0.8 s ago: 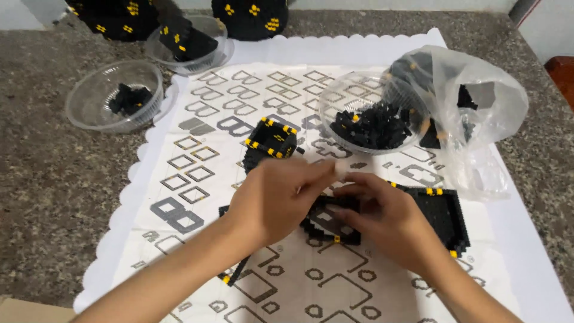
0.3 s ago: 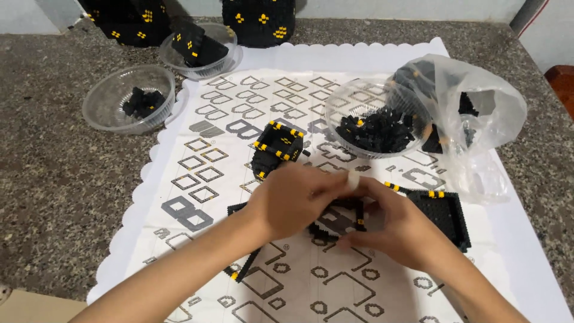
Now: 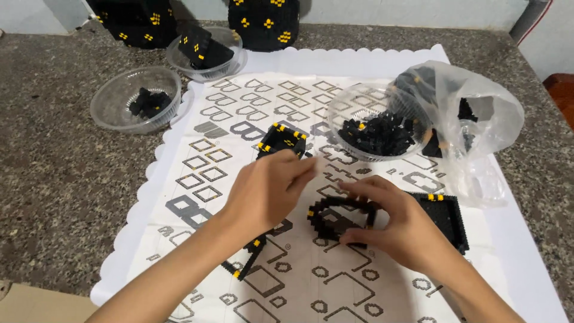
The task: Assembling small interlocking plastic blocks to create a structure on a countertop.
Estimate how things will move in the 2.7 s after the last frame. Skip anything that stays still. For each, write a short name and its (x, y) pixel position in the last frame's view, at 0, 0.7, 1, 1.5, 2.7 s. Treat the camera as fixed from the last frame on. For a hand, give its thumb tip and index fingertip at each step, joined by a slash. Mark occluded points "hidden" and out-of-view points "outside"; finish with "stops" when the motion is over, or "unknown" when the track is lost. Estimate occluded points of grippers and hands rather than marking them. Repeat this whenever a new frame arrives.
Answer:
black arched block frame with yellow accents: (343, 222) (357, 197) (347, 172) (335, 156) (357, 182)
black rectangular block panel with yellow accents: (441, 222) (441, 222) (441, 222) (417, 222) (360, 235)
left hand: (317, 168)/(308, 179) (342, 212)/(350, 191) (329, 171)/(342, 150) (314, 158)/(330, 149) (330, 187)/(349, 164)
right hand: (340, 240)/(336, 187) (366, 183)/(365, 174) (413, 160)/(403, 156) (441, 254)/(438, 207) (373, 200)/(382, 202)

